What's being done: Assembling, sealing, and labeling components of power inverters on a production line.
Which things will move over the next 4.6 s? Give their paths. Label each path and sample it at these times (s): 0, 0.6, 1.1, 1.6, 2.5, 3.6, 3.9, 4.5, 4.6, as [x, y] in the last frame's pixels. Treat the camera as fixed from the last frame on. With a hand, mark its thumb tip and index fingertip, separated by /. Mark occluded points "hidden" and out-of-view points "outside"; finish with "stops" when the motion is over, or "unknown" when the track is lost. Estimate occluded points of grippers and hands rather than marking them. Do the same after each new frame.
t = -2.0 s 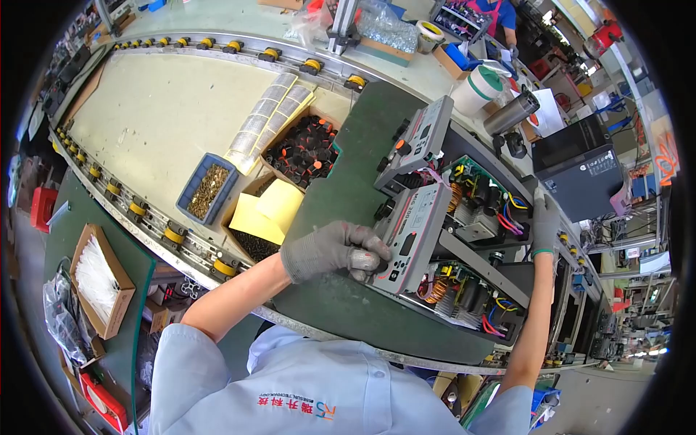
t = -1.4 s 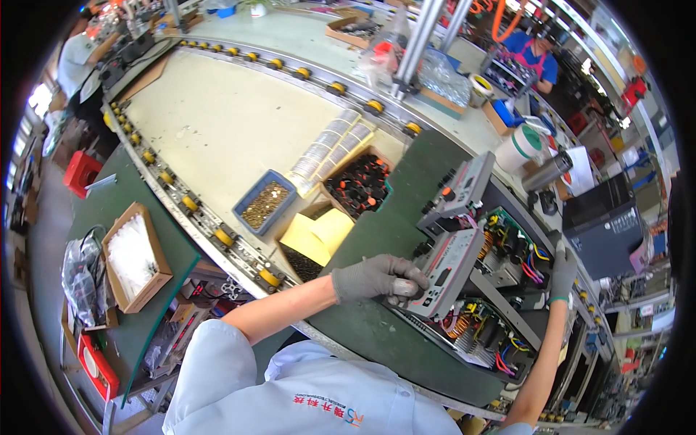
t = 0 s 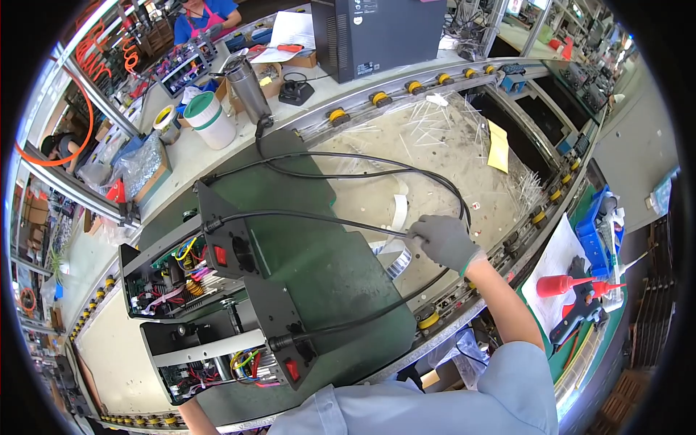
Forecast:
strip of barcode labels: [396, 259] [396, 259] [396, 266] [411, 277] [272, 224] [255, 228] [254, 235] [281, 209] [276, 214]
black power cable: [408, 234] [407, 176] stops
left hand: [150, 352]/[165, 343] [96, 333]/[99, 321] [101, 309]/[113, 299] [230, 298]/[235, 276] [256, 217]/[244, 182] [228, 209]/[226, 200] [226, 211]/[229, 210] [180, 197]/[185, 190] [196, 215]/[194, 198]
right hand: [421, 240]/[415, 237] [412, 185]/[406, 181] [406, 276]/[400, 274] [419, 274]/[416, 271] [276, 244]/[287, 237] [248, 204]/[238, 183] [238, 209]/[230, 199] [241, 183]/[239, 187] [226, 195]/[228, 197]

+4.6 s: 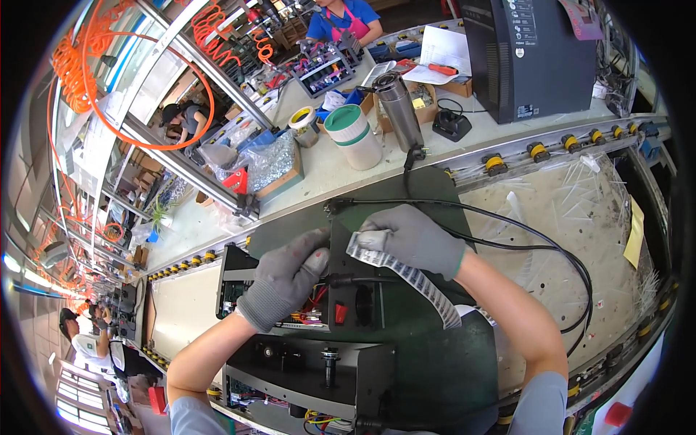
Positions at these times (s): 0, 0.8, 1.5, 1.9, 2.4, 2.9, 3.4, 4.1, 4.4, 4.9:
strip of barcode labels: [413, 277] [411, 272] [400, 332] [379, 357] [410, 377] [397, 379] [402, 380] [522, 344] [499, 319] [512, 307]
left hand: [323, 255]/[323, 233] [325, 259]/[328, 238] [373, 328]/[357, 305] [352, 355]/[344, 341] [354, 415]/[352, 343] [353, 424]/[351, 343] [357, 423]/[353, 342] [365, 397]/[360, 326] [360, 369]/[354, 317] [349, 330]/[351, 299]
right hand: [362, 240]/[363, 239] [339, 240]/[348, 240] [367, 311]/[378, 292] [360, 348]/[355, 328] [385, 372]/[383, 364] [367, 374]/[369, 365] [374, 375]/[388, 364] [528, 326]/[529, 325] [477, 299]/[478, 289] [474, 305]/[470, 301]

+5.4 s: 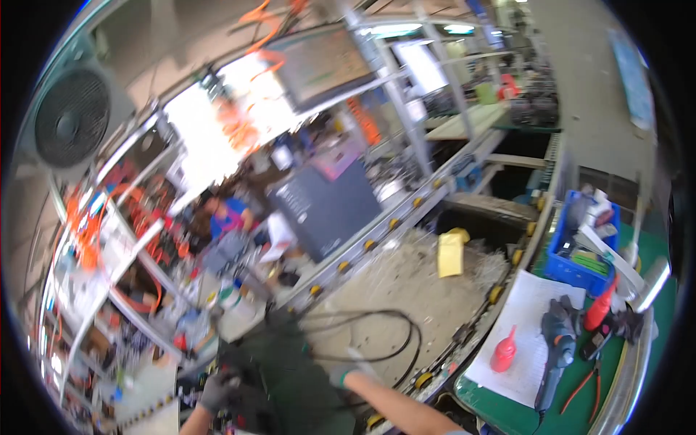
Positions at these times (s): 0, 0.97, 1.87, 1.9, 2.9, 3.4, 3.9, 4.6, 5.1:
grey open-frame inverter: [207, 381] [253, 376] [235, 369] stops
strip of barcode labels: [365, 366] [349, 377] hidden hidden hidden hidden hidden hidden hidden
red glue squeeze bottle: [503, 353] [503, 353] [324, 294] [301, 305] [231, 326] [230, 330] [222, 328] [205, 361] [205, 364]
green work pallet: [277, 381] [309, 396] [291, 399] stops
left hand: [239, 380]/[239, 372] [200, 391]/[199, 381] [229, 369]/[228, 356] [232, 370]/[231, 356] [243, 377]/[246, 364] [245, 379]/[247, 362] [234, 378]/[238, 366] [201, 397]/[205, 390] [206, 398]/[210, 393]
right hand: [331, 377]/[332, 375] [394, 338]/[397, 330] [290, 324]/[301, 286] [266, 335]/[269, 296] [204, 335]/[197, 312] [205, 339]/[197, 320] [197, 337]/[190, 318] [189, 372]/[178, 361] [189, 373]/[180, 362]

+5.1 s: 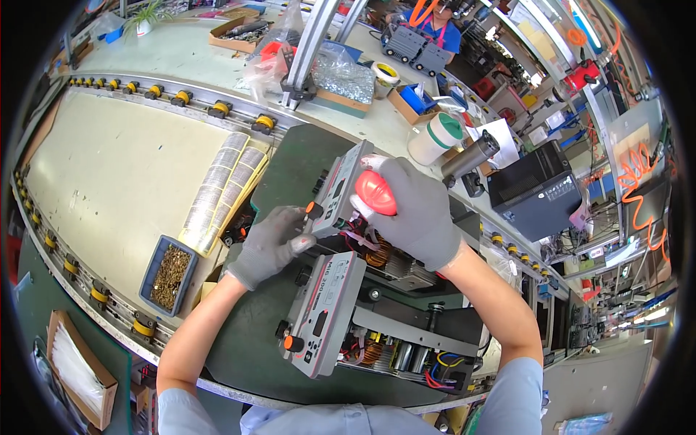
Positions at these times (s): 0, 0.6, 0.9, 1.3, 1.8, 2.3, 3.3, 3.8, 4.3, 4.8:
grey open-frame inverter: [381, 223] [389, 218] [396, 206] [405, 208] [406, 211] [401, 208] stops
red glue squeeze bottle: [375, 192] [404, 181] [465, 238] [422, 222] [418, 224] [411, 225] [446, 212] [435, 203] [436, 201] [450, 199]
left hand: [315, 243]/[300, 210] [327, 213]/[307, 201] [340, 189]/[314, 192] [343, 191]/[319, 192] [339, 190]/[315, 193] [341, 186]/[314, 193] [344, 181]/[318, 185] stops
right hand: [361, 201]/[370, 165] [389, 185]/[407, 151] [455, 244]/[490, 209] [407, 229]/[428, 196] [405, 232]/[418, 193] [391, 238]/[423, 195] [424, 218]/[464, 183] [417, 215]/[462, 183] [420, 211]/[460, 182] [431, 207]/[481, 178]

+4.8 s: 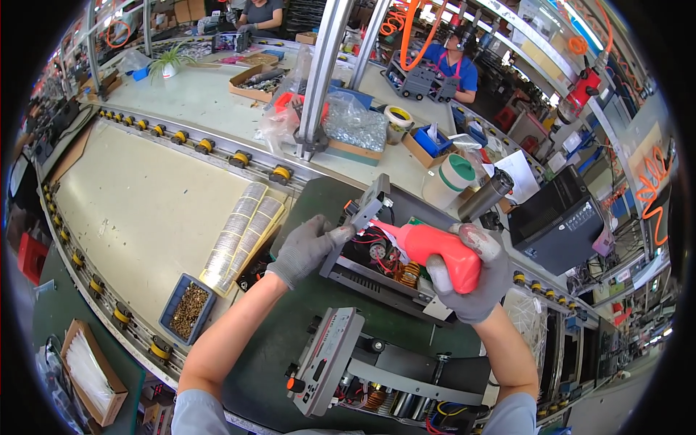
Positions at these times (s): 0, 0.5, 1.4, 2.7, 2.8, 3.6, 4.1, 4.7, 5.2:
grey open-frame inverter: [389, 380] [389, 380] [389, 380] [389, 380] [389, 380] [389, 380] [389, 380] [388, 379] [379, 366]
grey open-frame inverter: [407, 252] [406, 252] [408, 252] [393, 281] [393, 280] [393, 279] [397, 275] [399, 287] [399, 287]
red glue squeeze bottle: [437, 252] [437, 255] [406, 256] [433, 294] [433, 292] [460, 275] [526, 318] [527, 434] [487, 428]
green work pallet: [368, 309] [368, 309] [368, 309] [368, 309] [368, 309] [368, 309] [368, 309] [370, 325] [354, 314]
left hand: [350, 231]/[326, 231] [348, 231]/[323, 226] [347, 230]/[325, 233] [313, 294]/[314, 267] [313, 294]/[312, 267] [311, 290]/[311, 264] [315, 279]/[311, 263] [350, 421]/[315, 350] outside
right hand: [422, 260]/[465, 230] [419, 262]/[462, 233] [395, 265]/[418, 243] [420, 301]/[459, 267] [429, 296]/[458, 267] [459, 274]/[487, 242] [560, 323]/[566, 282] outside/[566, 415] [478, 425]/[513, 416]

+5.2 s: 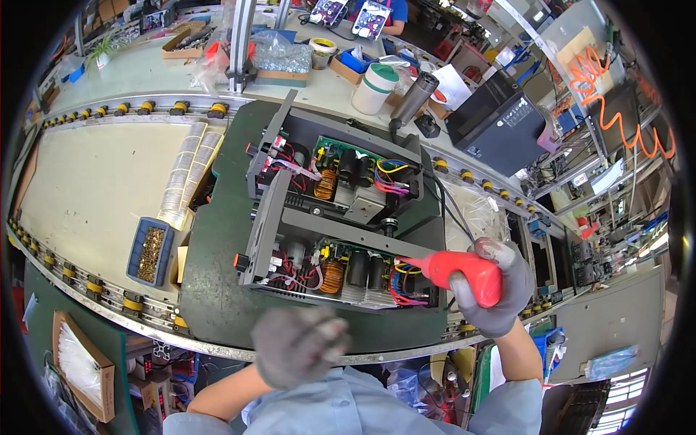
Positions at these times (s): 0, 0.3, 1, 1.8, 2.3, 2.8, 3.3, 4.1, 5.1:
grey open-frame inverter: [339, 257] [339, 257] [339, 257] [339, 257] [339, 257] [344, 252] [358, 251] stops
red glue squeeze bottle: [460, 274] [461, 270] [445, 269] [312, 251] [311, 259] [398, 360] [373, 329] [356, 316] [383, 343]
left hand: [342, 338]/[338, 320] [407, 325]/[408, 302] [396, 330]/[395, 311] [313, 311]/[306, 303] [309, 306]/[302, 299] [254, 278]/[242, 245] [284, 285]/[257, 255] [283, 283]/[259, 255] [269, 292]/[253, 251]
right hand: [450, 277]/[482, 247] [451, 273]/[480, 243] [434, 278]/[478, 228] [308, 254]/[294, 218] [307, 265]/[294, 229] [402, 378]/[446, 359] [369, 328]/[392, 323] [349, 310]/[363, 298] [361, 361]/[417, 338]

